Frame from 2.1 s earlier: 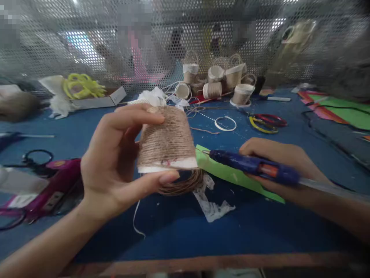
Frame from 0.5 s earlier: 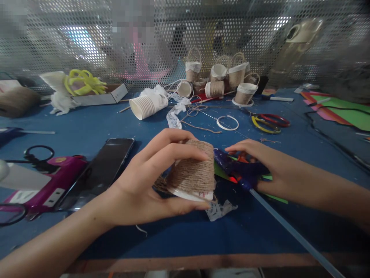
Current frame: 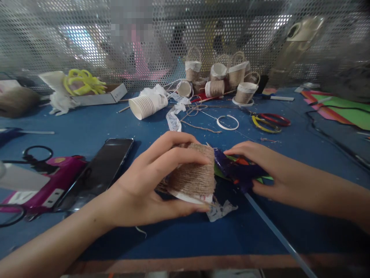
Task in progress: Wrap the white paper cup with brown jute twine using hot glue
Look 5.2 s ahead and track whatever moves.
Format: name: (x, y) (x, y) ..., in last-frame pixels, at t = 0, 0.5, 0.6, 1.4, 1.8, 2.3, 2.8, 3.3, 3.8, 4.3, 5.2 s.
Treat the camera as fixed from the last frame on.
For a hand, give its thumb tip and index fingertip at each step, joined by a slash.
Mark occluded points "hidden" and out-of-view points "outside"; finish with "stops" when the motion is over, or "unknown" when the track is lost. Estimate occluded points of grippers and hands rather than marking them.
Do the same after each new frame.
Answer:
twine-wrapped white paper cup: (193, 176) (194, 182) (194, 183) (194, 182) (195, 183) (194, 184) (195, 182) (194, 186) (192, 176) stops
brown jute twine: (162, 188) hidden hidden hidden hidden hidden hidden hidden (223, 187) (230, 190) (227, 190)
left hand: (204, 209)/(207, 164) (202, 208)/(210, 169) (203, 211)/(211, 170) (203, 212)/(211, 171) (205, 214)/(212, 171) (205, 218)/(209, 171) (206, 212)/(211, 170) (207, 224)/(209, 169) (203, 206)/(208, 166) (203, 197)/(206, 170) (205, 202)/(207, 173)
right hand: (249, 180)/(225, 159) (248, 178)/(225, 153) (247, 177)/(226, 150) (250, 170)/(227, 151) (246, 169)/(226, 151) (235, 191)/(218, 154) (235, 229)/(218, 203) (238, 264)/(209, 221) (242, 204)/(229, 196) (249, 194)/(241, 193) (244, 190)/(237, 193)

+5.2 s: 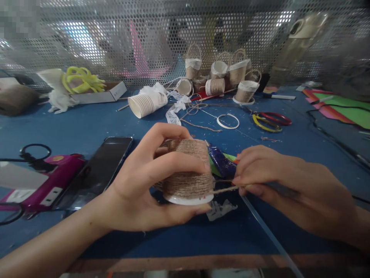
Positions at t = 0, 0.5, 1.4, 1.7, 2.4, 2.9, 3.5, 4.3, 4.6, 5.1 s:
twine-wrapped white paper cup: (190, 178) (190, 178) (190, 180) (190, 180) (189, 179) (189, 179) (190, 183) (193, 188) (193, 189) (195, 172)
brown jute twine: (227, 189) (227, 191) (226, 188) (226, 188) (225, 188) (225, 188) (226, 189) (234, 199) stops
left hand: (204, 202)/(206, 172) (205, 203)/(207, 173) (203, 202)/(206, 173) (204, 200)/(206, 173) (203, 203)/(207, 173) (199, 197)/(205, 171) (199, 201)/(207, 176) (198, 203)/(210, 180) (198, 204)/(208, 181) (199, 206)/(210, 184)
right hand: (244, 189)/(237, 192) (246, 191)/(239, 196) (245, 185)/(240, 192) (243, 185)/(239, 191) (245, 186)/(239, 192) (244, 185)/(237, 191) (243, 182)/(240, 189) (239, 179)/(244, 183) (238, 177)/(240, 177) (241, 173)/(237, 175)

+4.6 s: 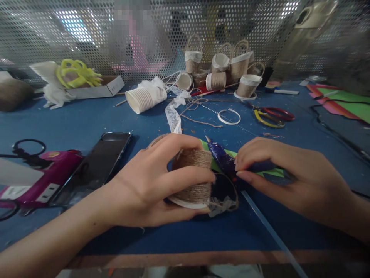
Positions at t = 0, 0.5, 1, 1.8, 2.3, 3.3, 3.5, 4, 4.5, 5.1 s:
twine-wrapped white paper cup: (193, 186) (195, 168) (197, 170) (195, 170) (195, 169) (190, 176) (193, 179) (202, 191) (201, 189) (202, 193)
brown jute twine: (235, 195) (235, 195) (235, 195) (235, 195) (227, 183) (226, 198) (229, 199) (237, 208) (239, 199) (233, 202)
left hand: (198, 201)/(208, 177) (198, 202)/(210, 181) (199, 203)/(209, 182) (198, 202)/(208, 182) (197, 201)/(209, 181) (197, 202)/(206, 171) (202, 210)/(207, 174) (223, 237)/(214, 185) (214, 227)/(213, 181) (219, 236)/(215, 188)
right hand: (239, 173)/(241, 173) (242, 169)/(238, 171) (240, 170)/(237, 172) (239, 170)/(236, 173) (234, 182)/(226, 184) (238, 203)/(238, 210) (239, 199)/(242, 210) (238, 209)/(247, 226) (243, 193)/(250, 208) (232, 202)/(238, 216)

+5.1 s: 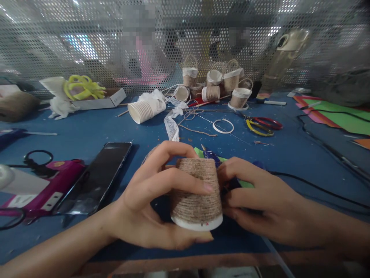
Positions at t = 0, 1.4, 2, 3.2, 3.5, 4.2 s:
twine-wrapped white paper cup: (196, 197) (198, 201) (199, 210) (181, 165) (182, 170) (181, 168)
blue hot glue gun: (215, 161) (215, 161) (251, 142) hidden hidden hidden
brown jute twine: (223, 205) (158, 155) stops
left hand: (211, 236)/(206, 192) (196, 243)/(212, 179) (196, 256)/(218, 191) (187, 207)/(172, 160) (187, 212)/(170, 166) (189, 207)/(172, 169)
right hand: (224, 206)/(230, 219) (245, 168)/(229, 157) (249, 156)/(241, 142) (261, 197)/(280, 189) (261, 196)/(283, 189) (267, 189)/(290, 195)

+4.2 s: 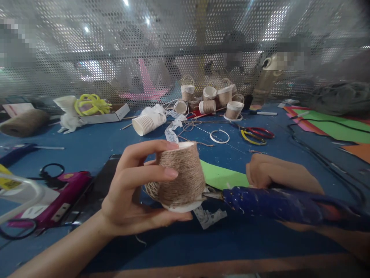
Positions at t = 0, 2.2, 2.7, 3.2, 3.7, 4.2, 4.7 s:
twine-wrapped white paper cup: (181, 177) (175, 180) (178, 184) (173, 178) (177, 179) (184, 189) (188, 193)
blue hot glue gun: (286, 206) hidden hidden (279, 206) (224, 164) stops
brown jute twine: (151, 190) (151, 190) (151, 190) (151, 190) (151, 190) (151, 190) (220, 210)
left hand: (188, 211)/(173, 177) (190, 214)/(176, 145) (198, 220)/(187, 153) (190, 228)/(177, 144) (195, 220)/(183, 148) (204, 240)/(187, 157) (206, 239)/(191, 161)

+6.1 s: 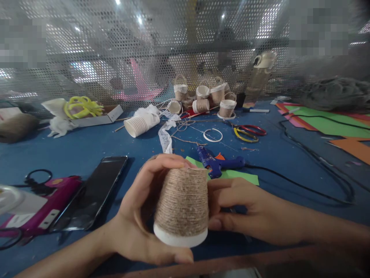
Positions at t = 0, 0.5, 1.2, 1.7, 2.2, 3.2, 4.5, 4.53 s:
twine-wrapped white paper cup: (182, 205) (187, 203) (189, 195) (184, 193) (183, 189) (188, 208) (186, 210) (186, 210)
brown jute twine: (209, 220) (211, 219) (208, 210) (206, 205) (206, 200) (212, 191) (150, 168) (150, 168)
left hand: outside/(186, 171) (194, 262)/(193, 167) (201, 236)/(198, 169) (194, 238)/(187, 163) (193, 233)/(188, 162) (194, 256)/(199, 176) (198, 265)/(197, 180) (198, 265)/(198, 180)
right hand: (206, 232)/(219, 239) (208, 233)/(220, 232) (206, 217)/(219, 226) (207, 208)/(215, 210) (208, 202)/(216, 202) (219, 184)/(231, 189) (207, 217)/(198, 177) (207, 217)/(197, 177)

